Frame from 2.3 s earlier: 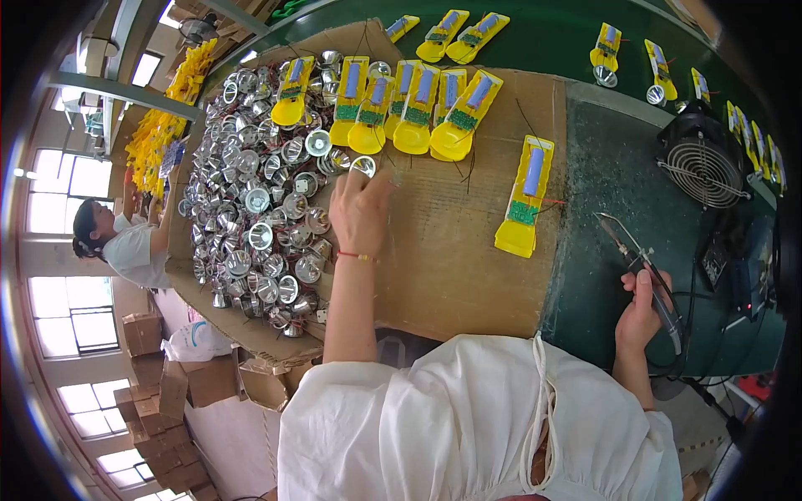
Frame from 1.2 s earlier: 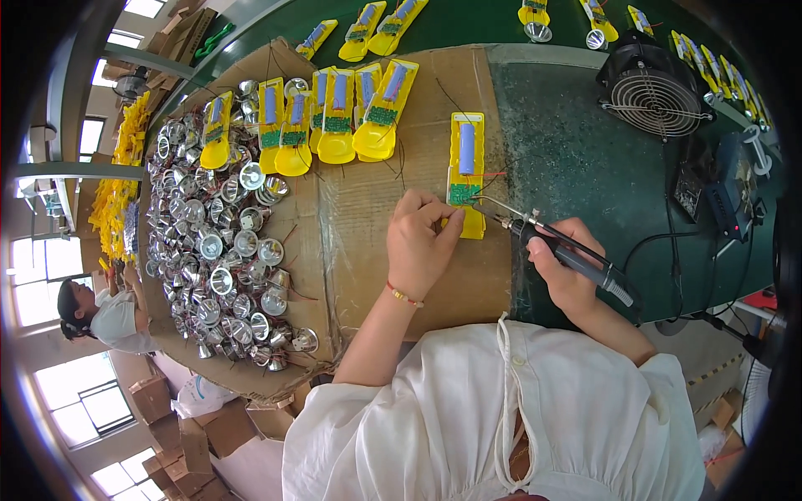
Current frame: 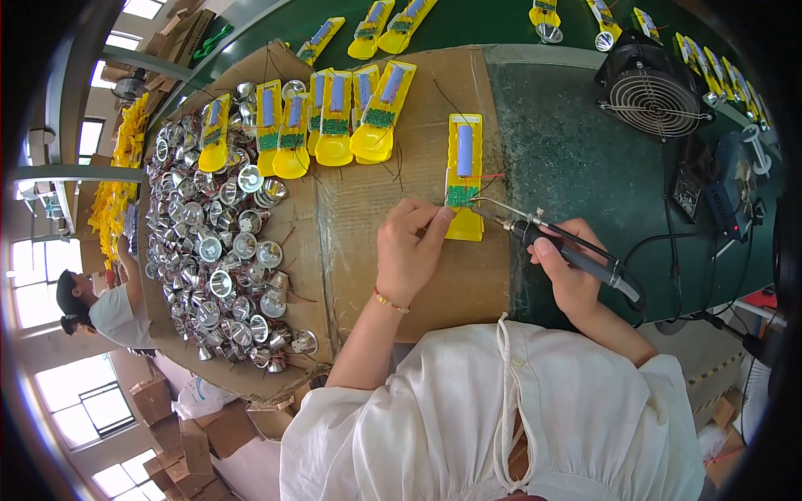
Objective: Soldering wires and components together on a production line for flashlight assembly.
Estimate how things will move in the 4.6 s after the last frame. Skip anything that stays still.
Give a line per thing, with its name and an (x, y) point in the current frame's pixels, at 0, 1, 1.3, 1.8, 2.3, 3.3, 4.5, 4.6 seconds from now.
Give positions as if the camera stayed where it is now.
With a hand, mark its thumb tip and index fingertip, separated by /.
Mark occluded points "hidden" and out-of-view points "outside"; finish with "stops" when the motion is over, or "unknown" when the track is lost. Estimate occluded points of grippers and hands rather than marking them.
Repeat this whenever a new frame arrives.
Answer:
soldering iron with solder feeder: (564, 250) (574, 243) (597, 242) (607, 245) (616, 230) (594, 264) (577, 266) (578, 266)
yellow flashlight housing with battery: (465, 175) (465, 175) (470, 172) (547, 12) stops
yellow flashlight housing with battery: (406, 23) (406, 23) (406, 23) (440, 4) (462, 118) (464, 193) stops
silver reflector cup with wires: hidden hidden (459, 240) (526, 31) stops
silver reflector cup with wires: hidden hidden hidden hidden hidden (419, 290) (433, 284) (433, 283)
left hand: (447, 212)/(442, 212) (453, 219)/(448, 222) (441, 212)/(442, 212) (459, 25)/(435, 25) (467, 162)/(454, 173) (412, 245)/(409, 242) (439, 238)/(441, 232) (434, 243)/(436, 236)
right hand: (539, 239)/(545, 232) (550, 229)/(553, 221) (581, 229)/(583, 224) (592, 230)/(595, 227) (608, 221)/(605, 218) (573, 252)/(576, 244) (556, 255)/(561, 248) (557, 256)/(562, 248)

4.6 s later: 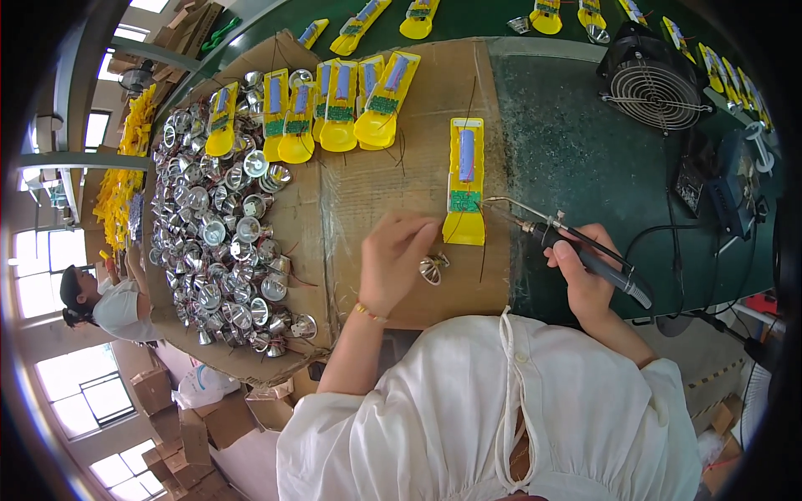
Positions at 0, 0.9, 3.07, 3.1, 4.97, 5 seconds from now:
soldering iron with solder feeder: (578, 253) (561, 245) (611, 220) (611, 220) (575, 256) (575, 257)
silver reflector cup with wires: (432, 268) (440, 271) (507, 42) stops
left hand: (434, 229)/(436, 222) (458, 218)/(450, 224) (328, 242)/(310, 229) (313, 244)/(300, 235) (455, 216)/(446, 222) (454, 216)/(446, 222)
right hand: (557, 242)/(561, 235) (531, 231)/(536, 228) (602, 215)/(600, 210) (600, 215)/(598, 209) (553, 246)/(557, 238) (554, 246)/(557, 238)

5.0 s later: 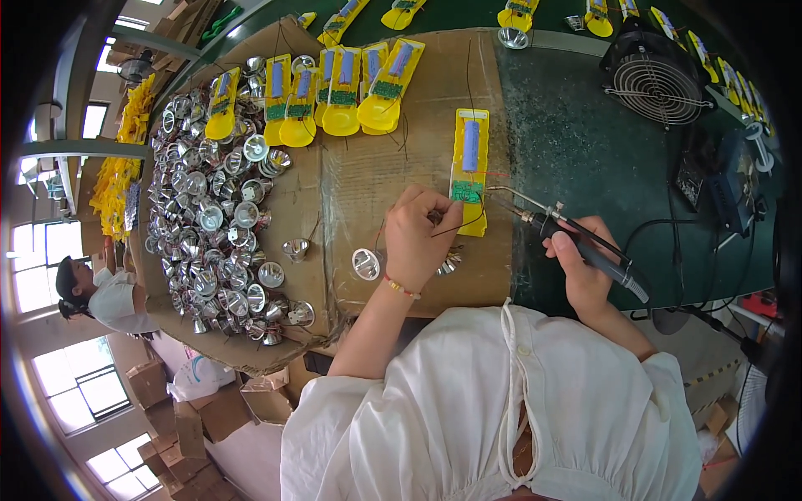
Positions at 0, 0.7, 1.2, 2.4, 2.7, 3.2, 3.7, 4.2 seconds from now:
soldering iron with solder feeder: (579, 245) (591, 251) (588, 251) (586, 236) (587, 234) (606, 230) (600, 237) (608, 220)
yellow flashlight housing with battery: (470, 172) (470, 172) (470, 172) (470, 172) (468, 170) (501, 42) outside outside
yellow flashlight housing with battery: (403, 11) (403, 11) (403, 11) (403, 11) (403, 11) (403, 11) (403, 11) (485, 149)
silver reflector cup with wires: (447, 262) (454, 262) (454, 262) (458, 260) (457, 259) (499, 101) (505, 18) (505, 18)
left hand: (458, 202)/(449, 208) (435, 237)/(435, 215) (459, 253)/(453, 235) (459, 214)/(451, 214) (452, 206)/(447, 209) (479, 65)/(472, 73) (425, 15)/(418, 17) (458, 192)/(452, 197)
right hand: (558, 234)/(562, 226) (566, 239)/(569, 231) (564, 238)/(568, 230) (558, 220)/(561, 215) (570, 222)/(574, 214) (586, 216)/(591, 212) (580, 227)/(589, 223) (594, 209)/(596, 203)

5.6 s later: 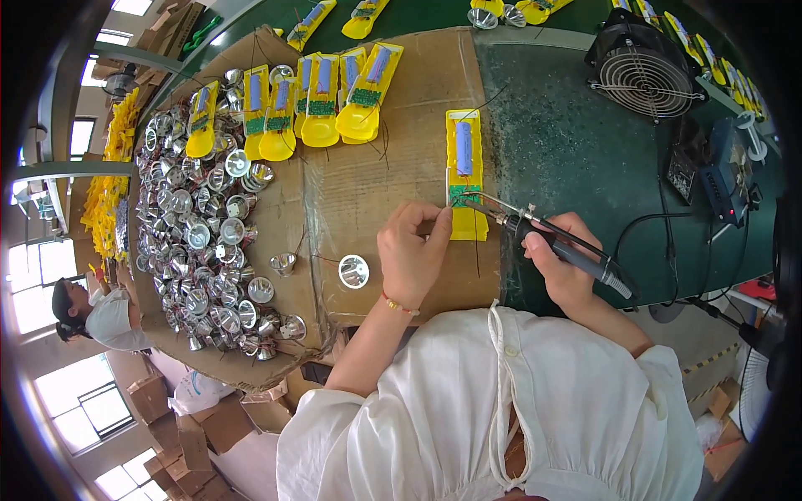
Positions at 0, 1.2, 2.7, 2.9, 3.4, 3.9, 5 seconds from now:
soldering iron with solder feeder: (559, 247) (565, 255) (599, 226) (599, 225) (606, 226) (604, 242) (580, 248)
yellow flashlight housing with battery: (368, 90) (368, 90) (368, 90) (370, 85) (464, 174) stops
silver reflector cup with wires: (426, 229) (435, 235) (463, 10) stops
silver reflector cup with wires: (353, 271) (353, 271) (353, 271) (353, 271) (353, 271) (396, 269) (452, 262)
left hand: (445, 210)/(440, 215) (455, 218)/(449, 218) (338, 92)/(324, 96) (340, 115)/(331, 121) (422, 239)/(403, 262) (394, 226)/(395, 227) (461, 213)/(455, 219)
right hand: (531, 235)/(539, 228) (540, 242)/(546, 236) (579, 211)/(581, 208) (578, 210)/(582, 206) (589, 209)/(590, 202) (584, 228)/(587, 219) (554, 236)/(559, 229)

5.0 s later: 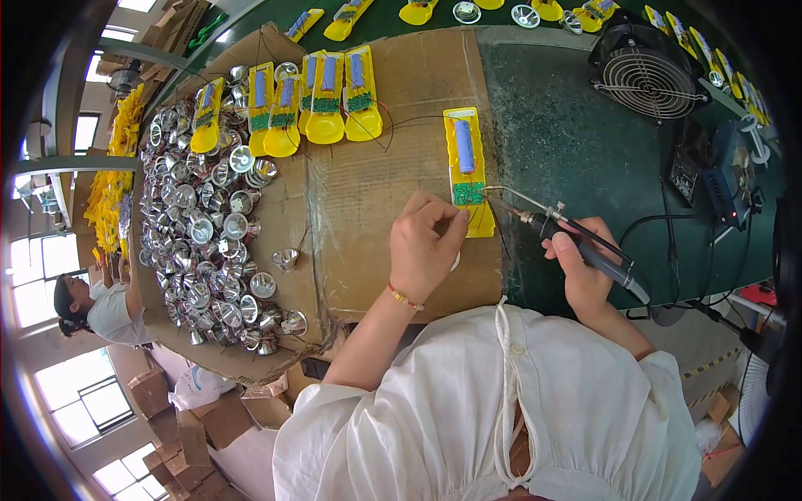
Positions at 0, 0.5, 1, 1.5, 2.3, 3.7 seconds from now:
soldering iron with solder feeder: (581, 248) (583, 248) (568, 243) (581, 244) (609, 216) (599, 208)
yellow flashlight housing with battery: (467, 173) (467, 173) (467, 173) (467, 173) (463, 117) outside
yellow flashlight housing with battery: (348, 18) (348, 18) (348, 18) (348, 18) (348, 18) (498, 166)
silver reflector cup with wires: (452, 259) (454, 257) (455, 255) (454, 255) (467, 189) (429, 4)
left hand: (462, 211)/(457, 217) (462, 223)/(456, 217) (457, 211)/(451, 216) (457, 210)/(450, 217) (440, 160)/(436, 160) (470, 193)/(460, 195)
right hand: (555, 235)/(560, 228) (559, 237)/(565, 228) (542, 233)/(547, 225) (553, 226)/(556, 222) (591, 200)/(591, 196) (576, 188)/(581, 189)

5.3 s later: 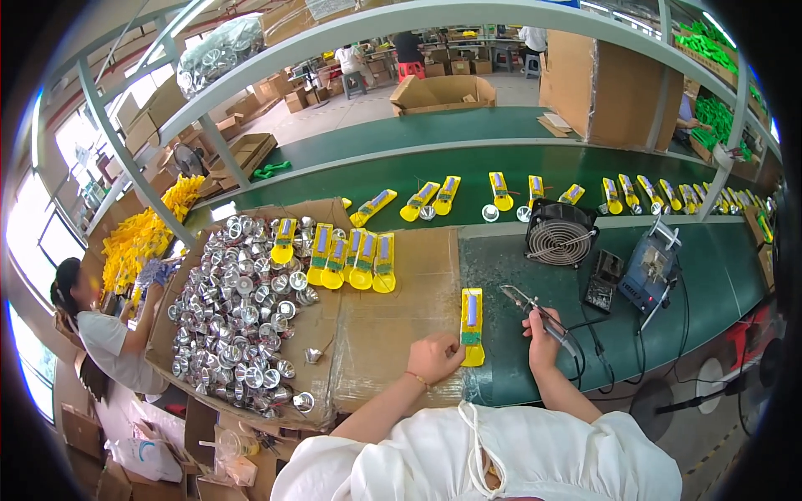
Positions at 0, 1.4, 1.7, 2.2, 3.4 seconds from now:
soldering iron with solder feeder: (549, 326) (539, 365) stops
left hand: (460, 344)/(452, 349) (430, 356)/(426, 357) (457, 352)/(453, 356) (459, 352)/(454, 357) (464, 354)/(458, 357)
right hand: (533, 310)/(532, 310) (528, 361)/(533, 352) (518, 366)/(524, 360) (515, 360)/(519, 357) (522, 361)/(525, 359)

